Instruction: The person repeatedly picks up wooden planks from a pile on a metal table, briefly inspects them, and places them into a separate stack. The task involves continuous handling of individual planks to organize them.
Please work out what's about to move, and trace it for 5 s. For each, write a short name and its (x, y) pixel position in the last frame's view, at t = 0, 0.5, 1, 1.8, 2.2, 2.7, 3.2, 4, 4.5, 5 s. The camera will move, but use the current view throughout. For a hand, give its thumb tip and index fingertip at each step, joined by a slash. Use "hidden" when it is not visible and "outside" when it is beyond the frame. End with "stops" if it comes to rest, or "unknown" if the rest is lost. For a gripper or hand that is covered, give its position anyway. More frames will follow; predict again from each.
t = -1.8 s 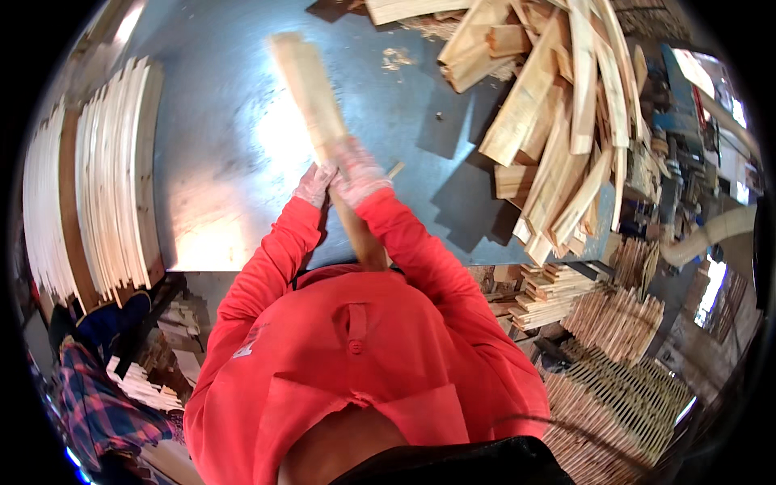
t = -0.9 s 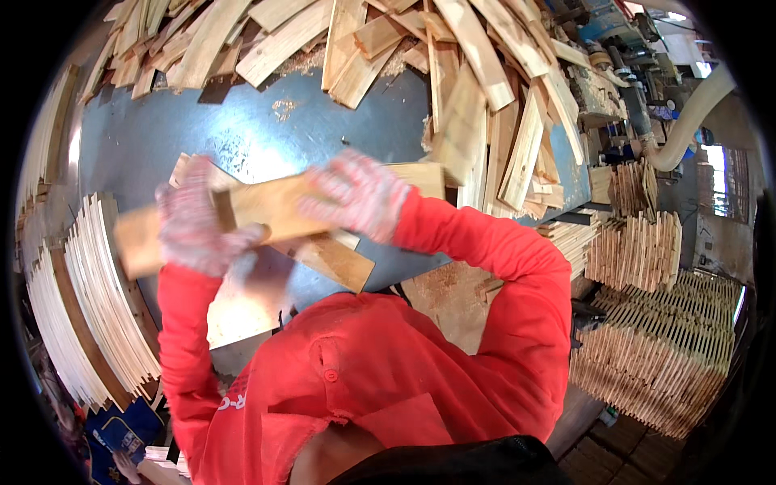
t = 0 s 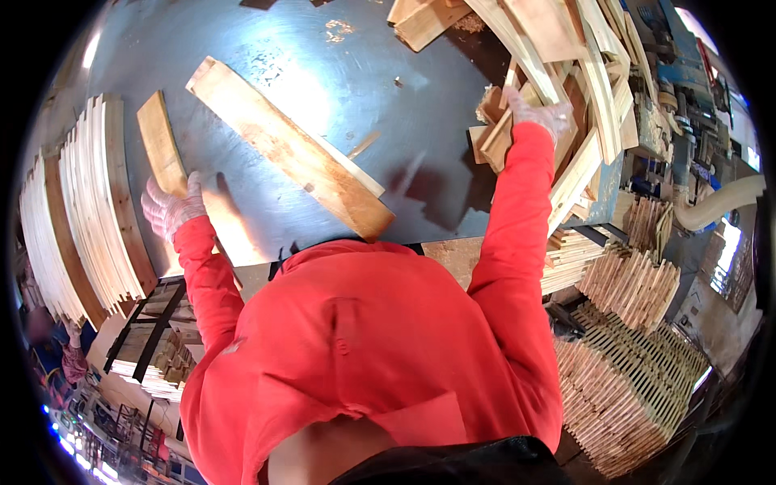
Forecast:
tan wooden plank: (173, 176) (194, 190) (253, 168) (174, 204) (175, 200) (159, 215) (161, 224) (155, 226) stops
orange-streaked wooden plank: (291, 148) (291, 148) (291, 148) (291, 148) (291, 148) (291, 148) (278, 165) (260, 189) hidden hidden
golden wooden plank: (533, 103) (560, 188) (260, 147) (182, 196) (184, 199) (167, 214) (167, 220) stops
pinkish knotted plank: hidden (379, 46) (379, 46) (354, 48) (199, 205) (180, 216) (177, 215) stops
cream knotted plank: hidden (376, 160) (376, 160) (376, 160) (376, 160) (397, 112) (262, 151) (249, 165) (251, 148) (248, 127)
long cream plank: hidden hidden hidden hidden hidden hidden hidden hidden (577, 163) (303, 135)
left hand: (197, 183)/(154, 188) (209, 206)/(195, 203) (231, 148)/(240, 140) (189, 217)/(167, 209) (194, 222)/(165, 205) (187, 239)/(156, 232) (185, 238)/(147, 236) (256, 170)/(251, 154) (255, 165)/(249, 158) (267, 188)/(233, 160)
right hand: (516, 95)/(565, 100) (540, 297)/(583, 267) (265, 196)/(277, 150) (391, 95)/(382, 69) (187, 114)/(173, 98) (408, 165)/(442, 123) (338, 199)/(335, 140) (274, 210)/(290, 167) (545, 210)/(579, 207) (276, 241)/(268, 216)

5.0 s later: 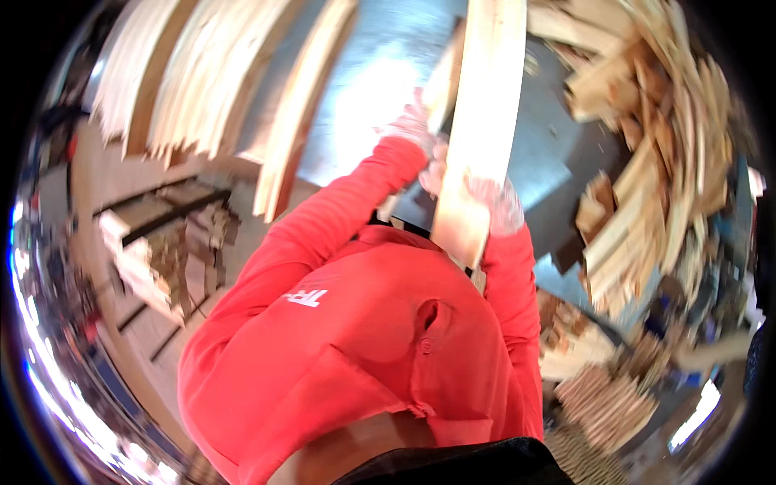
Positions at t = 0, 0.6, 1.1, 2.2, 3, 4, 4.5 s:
tan wooden plank: (291, 103) (289, 84) (297, 97) (297, 97) (297, 97) hidden hidden
orange-streaked wooden plank: hidden (419, 98) (419, 98) (419, 98) (430, 95) (431, 106) (431, 112)
pale wooden plank: (422, 109) (422, 109) (422, 109) (422, 109) (444, 97) (428, 104) (420, 107)
golden wooden plank: (301, 105) (296, 90) (303, 101) (303, 101) (303, 101) hidden hidden
cream knotted plank: (444, 85) (423, 102) (423, 102) (423, 102) (434, 100) (438, 110) (441, 116)
long cream plank: (485, 121) (428, 106) (428, 106) (428, 106) (436, 105) (445, 114) (451, 120)
reddish-tan wooden plank: (621, 248) (621, 248) (624, 237) (383, 129) (383, 129) hidden hidden
light wooden plank: hidden (623, 231) (623, 231) (501, 161) (440, 114) (452, 122) (460, 127)
red-striped wooden plank: hidden hidden hidden hidden hidden (428, 101) (322, 107)
left hand: (422, 142)/(403, 101) (294, 157)/(260, 123) (532, 197)/(531, 174) (485, 185)/(471, 173) (410, 168)/(376, 117) (344, 169)/(321, 120) (301, 146)/(264, 111)
right hand: (474, 175)/(450, 157) (374, 156)/(380, 148) (601, 271)/(613, 265) (471, 228)/(500, 196) (590, 265)/(608, 282) (434, 179)/(406, 121) (290, 187)/(307, 157)

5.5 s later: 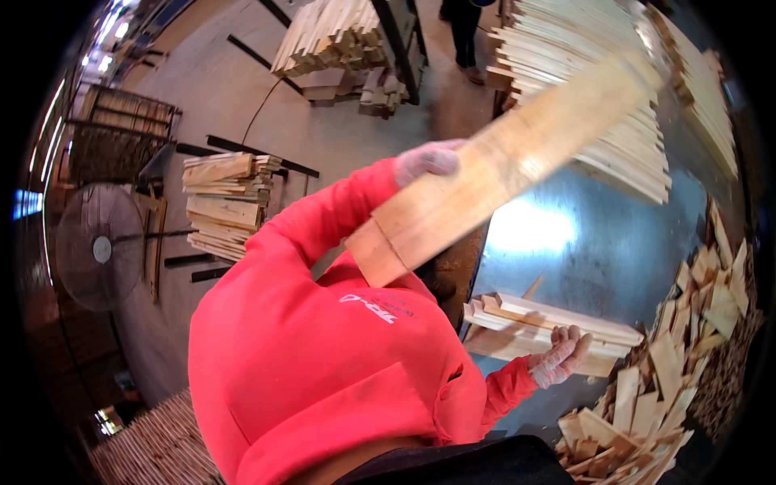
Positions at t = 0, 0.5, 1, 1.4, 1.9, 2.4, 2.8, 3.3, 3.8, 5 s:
light wooden plank: (540, 352) (540, 352) (540, 352) (540, 352) (558, 329) (571, 315) (576, 276) (596, 201) hidden hidden
red-striped wooden plank: (509, 155) (296, 25) (339, 15) hidden hidden hidden hidden hidden hidden hidden
yellowish wooden plank: hidden hidden hidden hidden hidden hidden hidden hidden outside (538, 387)
left hand: (454, 160)/(495, 154) (293, 26)/(279, 29) (348, 21)/(329, 17) (420, 67)/(449, 66) (574, 335)/(592, 289) (601, 283)/(594, 296) (573, 245)/(566, 237) (565, 189)/(591, 175) (515, 428)/(544, 405) (554, 384)/(543, 409)
right hand: (571, 346)/(588, 335) (516, 176)/(540, 167) (416, 110)/(433, 104) (515, 326)/(533, 342) (579, 339)/(578, 343) (567, 345)/(563, 316) (545, 261)/(568, 274) (534, 225)/(541, 226) outside (453, 461)/(461, 476)

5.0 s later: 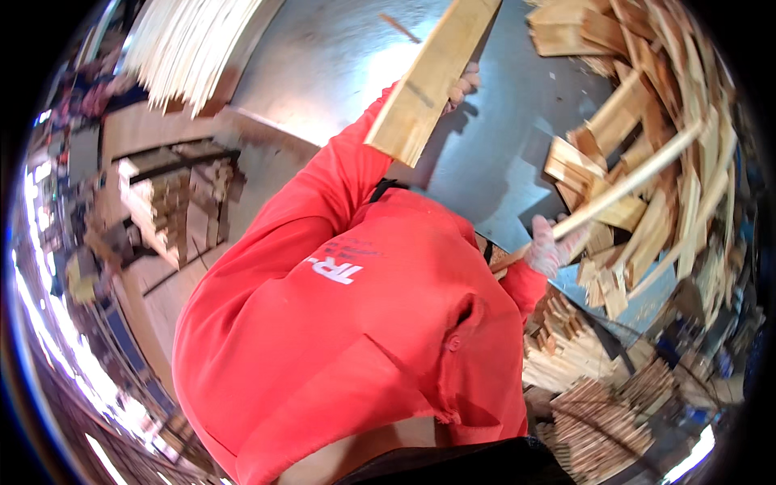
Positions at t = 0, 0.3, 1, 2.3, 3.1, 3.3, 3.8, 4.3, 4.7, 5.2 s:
yellowish wooden plank: (436, 73) (414, 78) (353, 57) (360, 59) hidden hidden hidden hidden hidden hidden
pale plank with dark knots: (621, 188) (631, 204) (446, 77) (397, 38) (336, 64) (197, 78) (130, 247) (152, 226) hidden hidden
left hand: (439, 51)/(476, 68) (383, 78)/(425, 85) (343, 93)/(361, 86) (337, 76)/(362, 88) (337, 119)/(337, 110) (226, 135)/(230, 122) (140, 243)/(142, 253) (159, 218)/(163, 224) (165, 152)/(171, 136) (473, 138)/(478, 124)
right hand: (540, 219)/(585, 219) (537, 223)/(588, 231) (453, 106)/(447, 106) (407, 89)/(412, 73) (403, 96)/(408, 86) (406, 91)/(411, 79) (345, 84)/(355, 72) (278, 136)/(292, 129) (396, 151)/(421, 136) (593, 107)/(631, 124)

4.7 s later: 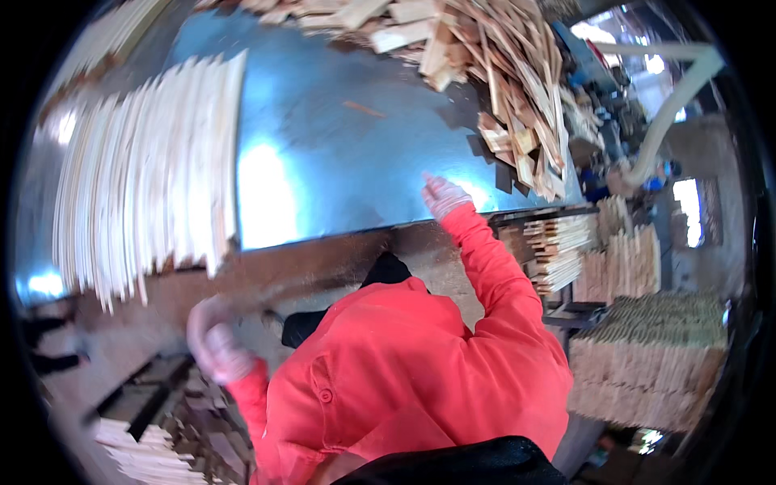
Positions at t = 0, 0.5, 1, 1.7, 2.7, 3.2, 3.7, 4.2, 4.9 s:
honey-colored knotted plank: hidden hidden hidden hidden (326, 92) (321, 116) (327, 132) (354, 96) (262, 156)
tan plank with a round knot: hidden hidden hidden hidden (459, 76) (465, 91) (443, 129) (352, 124) (275, 128)
broad pinkish plank: hidden hidden hidden hidden hidden hidden hidden (467, 119) (438, 116)
left hand: (215, 328)/(208, 304) (467, 148)/(452, 144) (434, 82)/(438, 91) (493, 52)/(487, 37) (312, 87)/(295, 112) (309, 93)/(296, 102) (326, 123)/(318, 122) (359, 111)/(356, 116) (288, 127)/(260, 129)
right hand: (424, 192)/(428, 173) (470, 99)/(489, 91) (485, 164)/(490, 145) (485, 87)/(481, 87) (420, 118)/(458, 96) (436, 125)/(446, 119) (446, 113)/(477, 121) (407, 158)/(437, 130) (460, 164)/(426, 163)

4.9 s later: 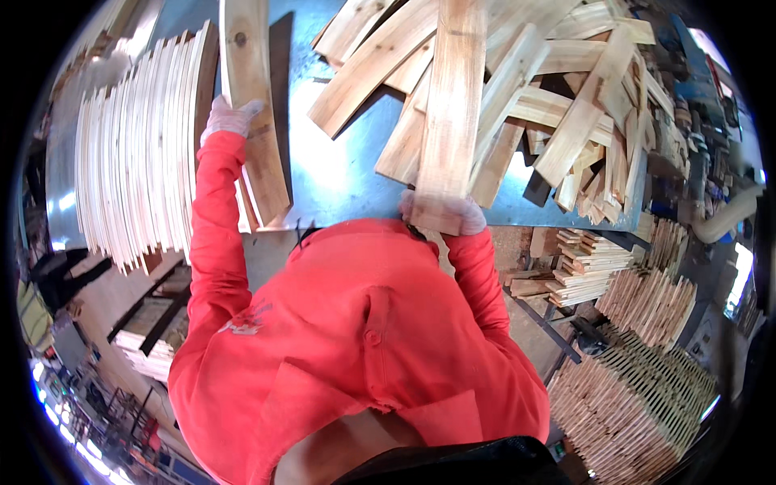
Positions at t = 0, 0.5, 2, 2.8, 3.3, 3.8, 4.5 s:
honey-colored knotted plank: (236, 139) (273, 90) (247, 126) (242, 100) (252, 125) hidden hidden
tan plank with a round knot: (252, 103) (275, 73) (256, 127) (250, 98) (260, 121) hidden hidden
broad pinkish plank: (451, 115) outside (267, 125) (256, 96) (268, 117) hidden hidden
broad beige plank: (373, 63) hidden (401, 45) hidden hidden hidden hidden
left hand: (263, 105)/(239, 102) (289, 147)/(260, 129) (267, 147)/(243, 129) (263, 165)/(226, 144) (276, 165)/(278, 162) (187, 233)/(196, 218) (121, 264)/(131, 251)
right hand: (453, 199)/(417, 178) (304, 64)/(302, 47) (340, 77)/(405, 69) (290, 134)/(294, 131) (251, 155)/(269, 110) (247, 172)/(269, 140) (145, 140)/(165, 145)

